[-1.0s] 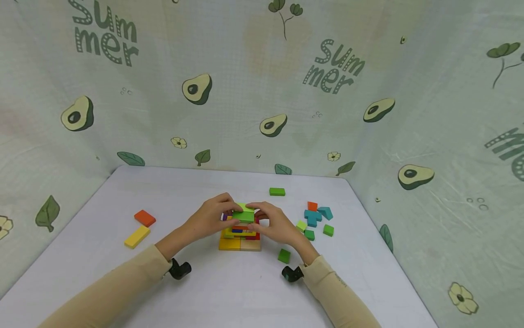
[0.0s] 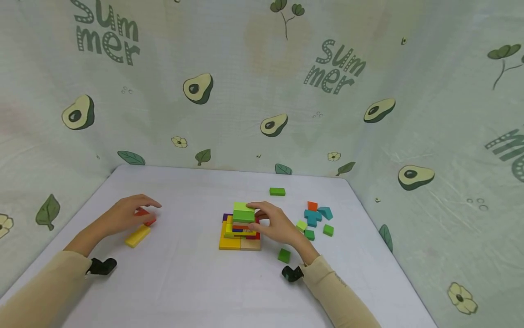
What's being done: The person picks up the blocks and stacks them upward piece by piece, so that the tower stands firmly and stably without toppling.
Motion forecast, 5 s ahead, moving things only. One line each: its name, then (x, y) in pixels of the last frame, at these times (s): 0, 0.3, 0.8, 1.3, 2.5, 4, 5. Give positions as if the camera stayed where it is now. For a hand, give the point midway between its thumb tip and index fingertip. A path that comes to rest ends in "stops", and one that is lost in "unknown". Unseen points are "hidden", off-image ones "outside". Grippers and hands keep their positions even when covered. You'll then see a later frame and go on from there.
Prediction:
orange rectangular block: (146, 218) (145, 217) (147, 214) (183, 203) (241, 206) stops
left hand: (154, 215) (144, 221) (142, 216) (177, 207) (239, 209) (227, 203) (145, 233)

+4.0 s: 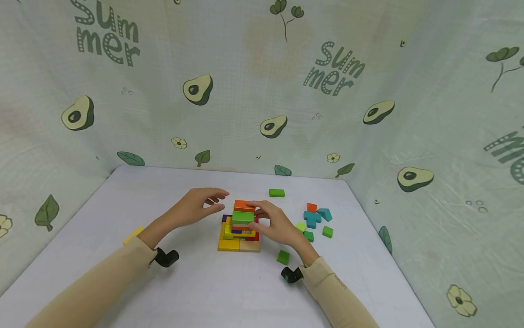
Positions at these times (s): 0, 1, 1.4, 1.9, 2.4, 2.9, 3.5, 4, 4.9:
yellow rectangular block: (134, 235) (134, 235) (138, 234) (148, 229) (202, 210) (236, 214) (244, 214) stops
left hand: (226, 204) (144, 234) (138, 237) (146, 233) (201, 215) (235, 219) (242, 217) (238, 213) (239, 213)

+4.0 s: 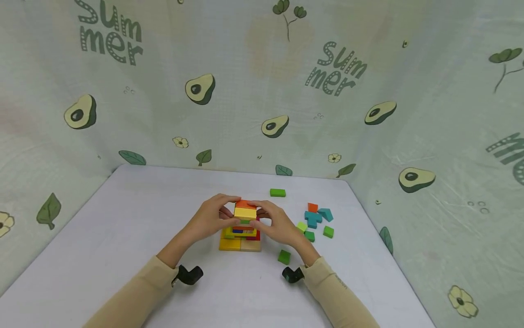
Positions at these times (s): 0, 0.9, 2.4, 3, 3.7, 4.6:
right hand: (249, 215) (248, 215) (248, 216) (249, 215) (280, 233) (284, 263)

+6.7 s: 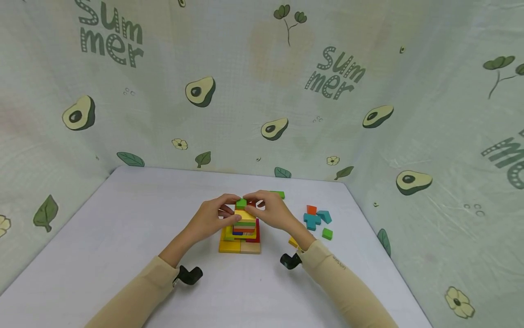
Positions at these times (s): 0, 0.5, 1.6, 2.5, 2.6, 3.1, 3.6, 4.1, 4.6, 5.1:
golden yellow square block: (293, 242) (293, 242) (292, 237) (253, 204) stops
right hand: (244, 206) (278, 219) (290, 241) (253, 206) (252, 206) (252, 206) (251, 206) (280, 222) (311, 259) (315, 265)

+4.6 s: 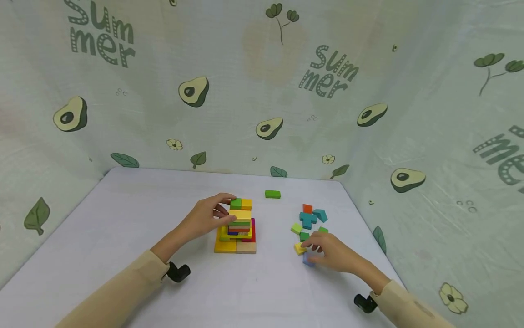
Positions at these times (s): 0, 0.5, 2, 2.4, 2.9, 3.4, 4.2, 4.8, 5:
light blue square block: (308, 259) (308, 259) (243, 215) (240, 213) (237, 212) stops
right hand: (306, 258) (310, 264) (245, 220) (243, 219) (240, 218) (239, 218) (287, 235) (303, 254) (301, 254)

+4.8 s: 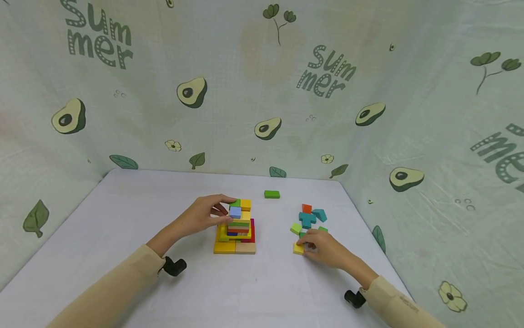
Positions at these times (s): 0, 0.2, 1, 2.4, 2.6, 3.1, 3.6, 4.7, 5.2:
light yellow square block: (299, 249) (297, 248) (262, 217) hidden (246, 212) stops
dark green square block: (302, 235) (302, 235) (302, 235) (302, 235) (302, 235) (302, 235) (302, 235) (303, 237) (279, 215)
right hand: (302, 254) (300, 253) (264, 222) unknown

